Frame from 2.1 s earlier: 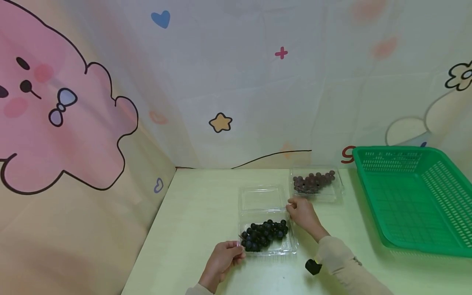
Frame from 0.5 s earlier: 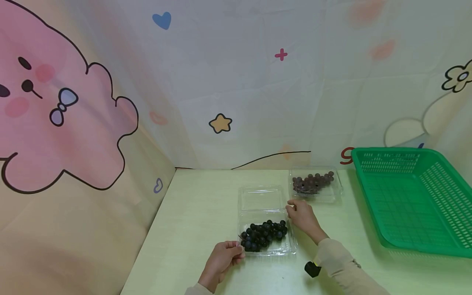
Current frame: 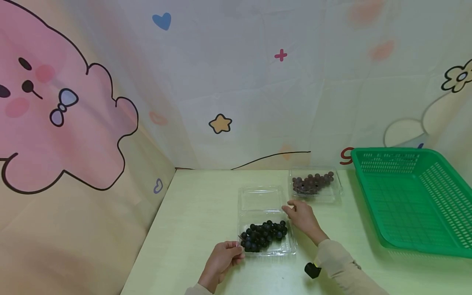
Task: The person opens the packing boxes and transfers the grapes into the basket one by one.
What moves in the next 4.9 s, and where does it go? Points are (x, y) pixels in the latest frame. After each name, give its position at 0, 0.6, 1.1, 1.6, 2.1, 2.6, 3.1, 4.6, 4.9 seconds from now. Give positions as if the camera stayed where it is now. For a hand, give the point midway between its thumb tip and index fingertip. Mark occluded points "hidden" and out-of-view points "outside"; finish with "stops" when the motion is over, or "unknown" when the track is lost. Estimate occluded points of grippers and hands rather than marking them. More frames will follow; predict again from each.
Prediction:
left hand: (246, 240) (245, 239) (245, 239) (245, 239) (241, 234) (239, 230) (237, 218) (241, 216) (240, 216)

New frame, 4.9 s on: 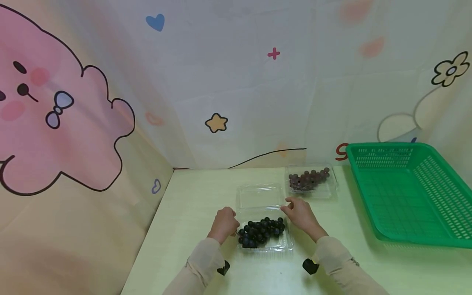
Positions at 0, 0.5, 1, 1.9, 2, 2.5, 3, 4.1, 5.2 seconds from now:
right hand: (282, 200) (279, 199) (272, 200) (255, 211) (254, 212) (249, 220) (245, 224) (241, 230) (244, 229)

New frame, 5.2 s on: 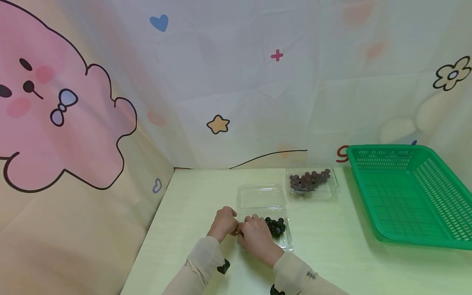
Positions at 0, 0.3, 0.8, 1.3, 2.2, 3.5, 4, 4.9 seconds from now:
bunch of black grapes: (266, 229) (266, 229) (264, 230) (259, 228) (256, 230) (265, 226) (261, 227) (258, 215)
right hand: (245, 229) (245, 229) (250, 224) (255, 215) (253, 213) (263, 202) (260, 200) (261, 186)

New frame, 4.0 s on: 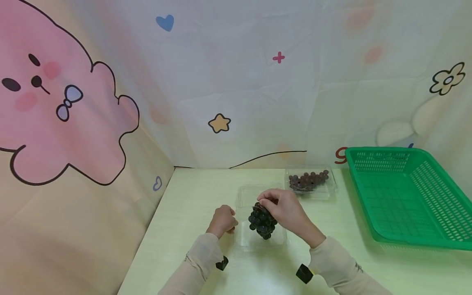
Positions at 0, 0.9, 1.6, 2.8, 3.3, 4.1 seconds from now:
bunch of black grapes: (263, 220) (264, 207) (275, 201) (327, 190) (351, 188) (386, 189)
right hand: (260, 198) (261, 184) (271, 178) (324, 162) (351, 159) (386, 159)

